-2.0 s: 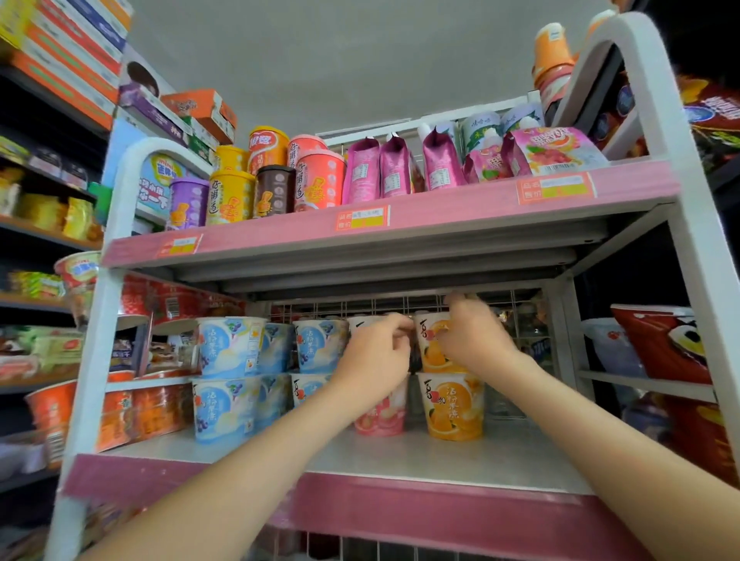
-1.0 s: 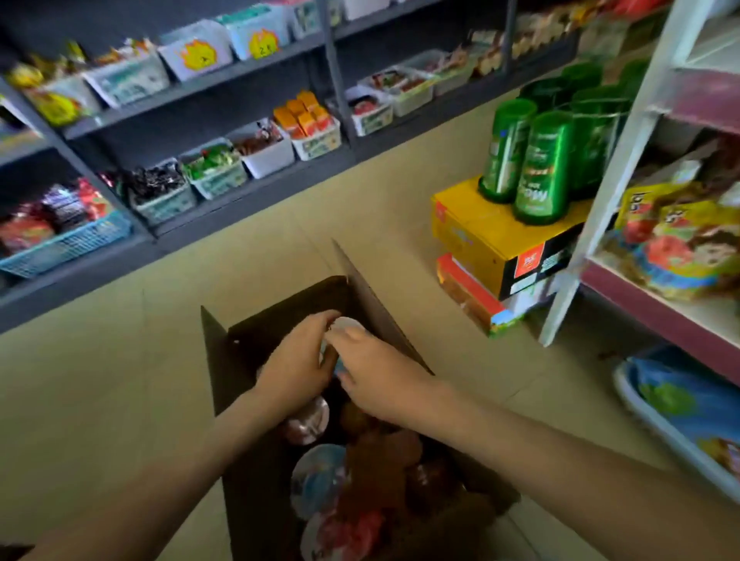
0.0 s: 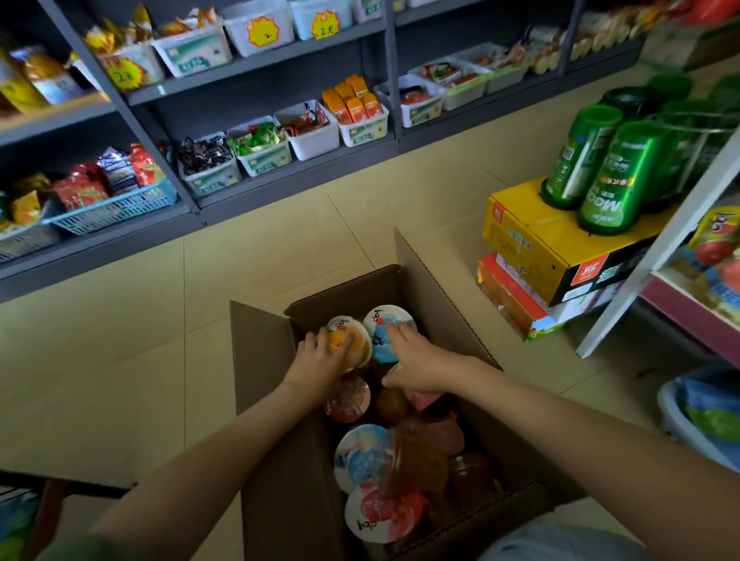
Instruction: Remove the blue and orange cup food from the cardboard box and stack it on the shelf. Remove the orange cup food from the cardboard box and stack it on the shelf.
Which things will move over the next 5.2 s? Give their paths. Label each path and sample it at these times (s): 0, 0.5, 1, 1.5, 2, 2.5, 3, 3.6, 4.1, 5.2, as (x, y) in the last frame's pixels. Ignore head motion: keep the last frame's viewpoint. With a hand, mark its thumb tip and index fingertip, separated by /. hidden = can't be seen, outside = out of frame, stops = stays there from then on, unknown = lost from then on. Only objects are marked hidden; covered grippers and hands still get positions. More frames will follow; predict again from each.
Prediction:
orange jelly cup: (348, 341) (385, 261) hidden hidden hidden hidden hidden hidden hidden hidden
left hand: (345, 375)/(353, 327) (391, 308)/(366, 236) unknown
right hand: (379, 376)/(389, 317) (378, 236)/(390, 237) unknown

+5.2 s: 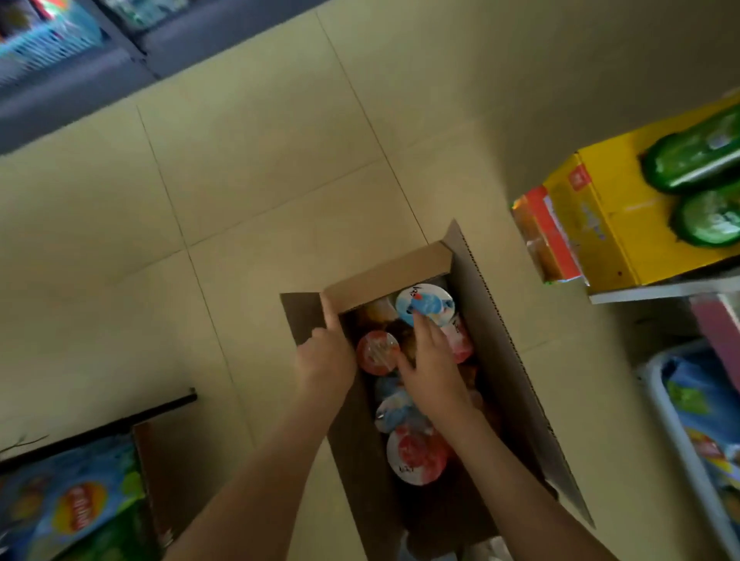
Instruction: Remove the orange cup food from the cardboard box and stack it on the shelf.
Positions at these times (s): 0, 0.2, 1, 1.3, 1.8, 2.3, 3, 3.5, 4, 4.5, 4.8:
orange jelly cup: (379, 311) (379, 311) (378, 299) (374, 306) (534, 411) hidden hidden hidden hidden hidden hidden
open cardboard box: (428, 399) (419, 379) (414, 365) (429, 393) stops
left hand: (341, 338)/(324, 286) (344, 314)/(348, 256) (358, 318)/(352, 270) (388, 351)/(387, 300) (571, 408)/(539, 353) unknown
right hand: (393, 341)/(415, 303) (370, 299)/(397, 253) (379, 301)/(385, 292) (399, 319)/(403, 316) (578, 376)/(555, 371) unknown

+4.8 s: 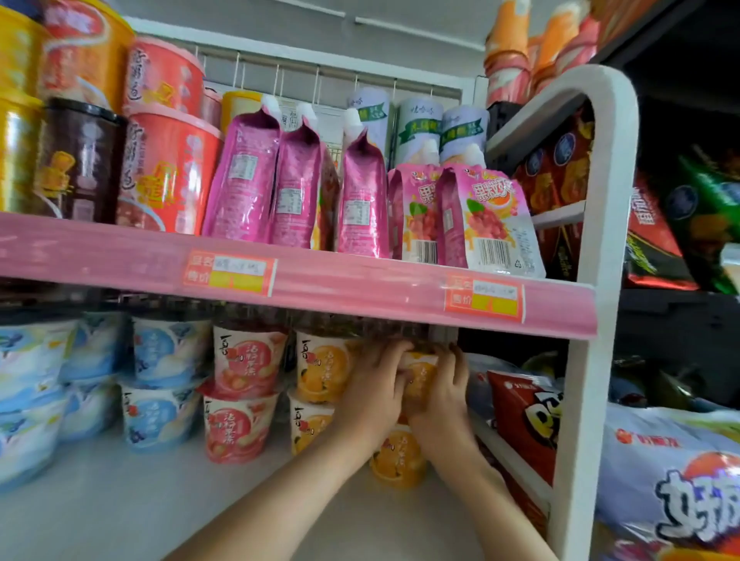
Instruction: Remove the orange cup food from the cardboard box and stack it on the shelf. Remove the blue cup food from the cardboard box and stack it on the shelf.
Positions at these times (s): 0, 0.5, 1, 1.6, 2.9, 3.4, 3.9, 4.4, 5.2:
orange jelly cup: (417, 377) (403, 370) (406, 393) stops
left hand: (409, 368)/(417, 339) (397, 369)/(403, 324) outside/(203, 559) unknown
right hand: (407, 385)/(436, 340) (404, 392)/(434, 334) outside/(270, 540) unknown

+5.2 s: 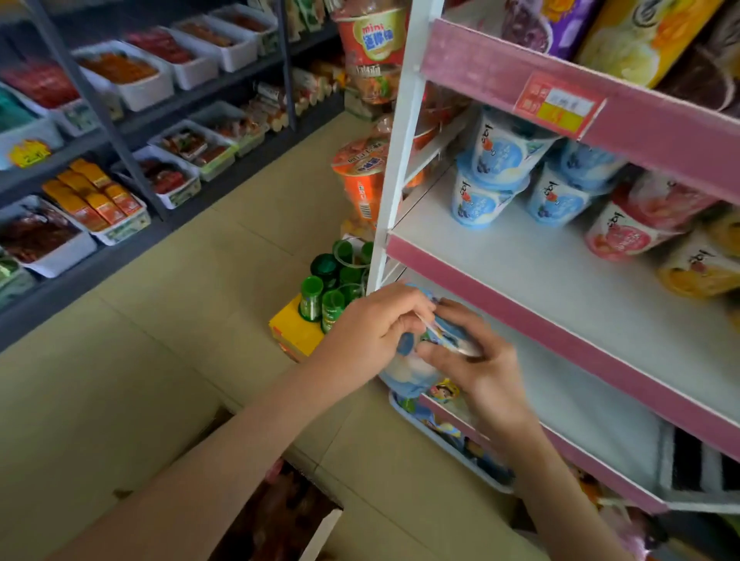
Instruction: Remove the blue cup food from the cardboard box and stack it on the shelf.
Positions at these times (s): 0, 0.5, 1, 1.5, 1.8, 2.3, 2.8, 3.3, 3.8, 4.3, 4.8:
blue jelly cup: (425, 350) (506, 250) (568, 235) (563, 237) (568, 240) (569, 245) (566, 235) (560, 220) (561, 224) (570, 226) (565, 231)
left hand: (415, 310)/(431, 318) (488, 249)/(505, 249) (542, 232)/(546, 237) (523, 223)/(547, 217) (525, 238)/(556, 202) (534, 233)/(554, 217) (542, 237)/(549, 243) (541, 232)/(552, 218) (538, 236)/(550, 231) (537, 234)/(556, 219) (470, 287)/(470, 257)
right hand: (411, 348)/(424, 311) (517, 275)/(521, 241) (557, 251)/(570, 235) (546, 263)/(589, 224) (577, 258)/(628, 209) (588, 262)/(574, 235) (557, 257)/(561, 225) (567, 245)/(562, 217) (552, 248)/(565, 215) (551, 249)/(575, 218) (504, 284)/(523, 250)

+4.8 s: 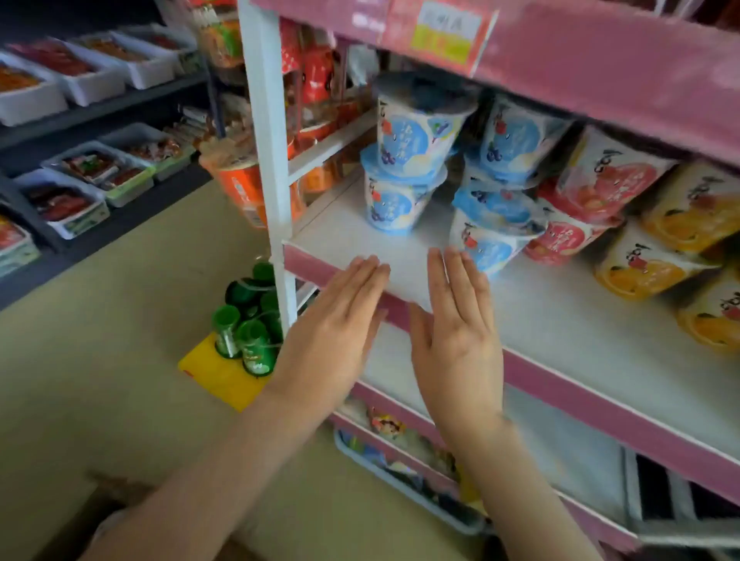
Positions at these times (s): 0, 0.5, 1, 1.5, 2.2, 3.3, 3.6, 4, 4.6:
blue jelly cup: hidden (107, 548) (107, 548) (96, 548) outside (314, 376) (415, 341) (545, 267) (560, 221)
left hand: (379, 305)/(379, 267) outside outside outside/(43, 560) outside/(99, 548) (276, 358)/(306, 356) (371, 280)/(401, 270) (485, 238)/(515, 216) (512, 227)/(527, 200)
right hand: (422, 299)/(442, 254) outside/(115, 546) outside/(76, 559) outside/(122, 527) outside (293, 398)/(331, 332) (396, 331)/(449, 278) (493, 305)/(585, 232) (501, 235)/(626, 180)

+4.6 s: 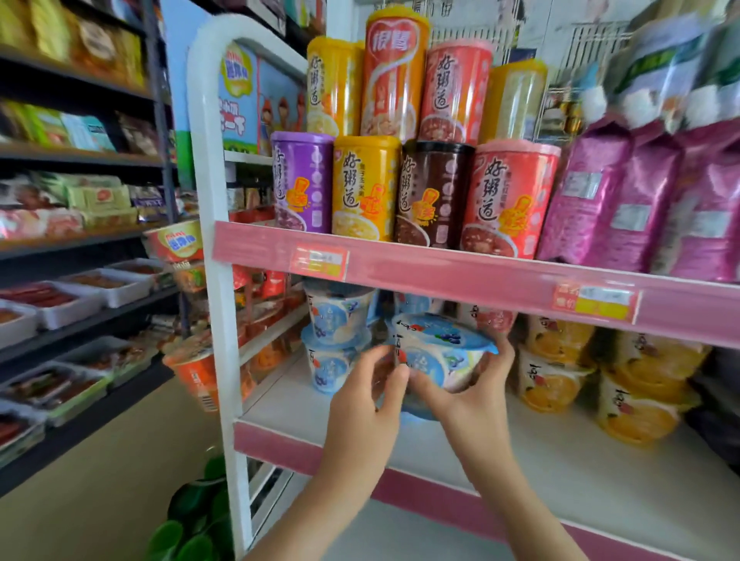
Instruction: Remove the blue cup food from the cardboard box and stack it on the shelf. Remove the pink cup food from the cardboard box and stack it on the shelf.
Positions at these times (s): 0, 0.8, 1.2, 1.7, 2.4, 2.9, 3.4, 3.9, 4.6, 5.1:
blue jelly cup: (437, 356) (421, 326) (419, 330) hidden hidden hidden hidden hidden hidden (418, 329)
left hand: (406, 367)/(406, 346) (408, 355)/(386, 307) (408, 360)/(392, 312) outside unknown
right hand: (402, 374)/(472, 321) (413, 354)/(442, 310) (415, 358)/(451, 314) outside outside outside outside outside outside outside

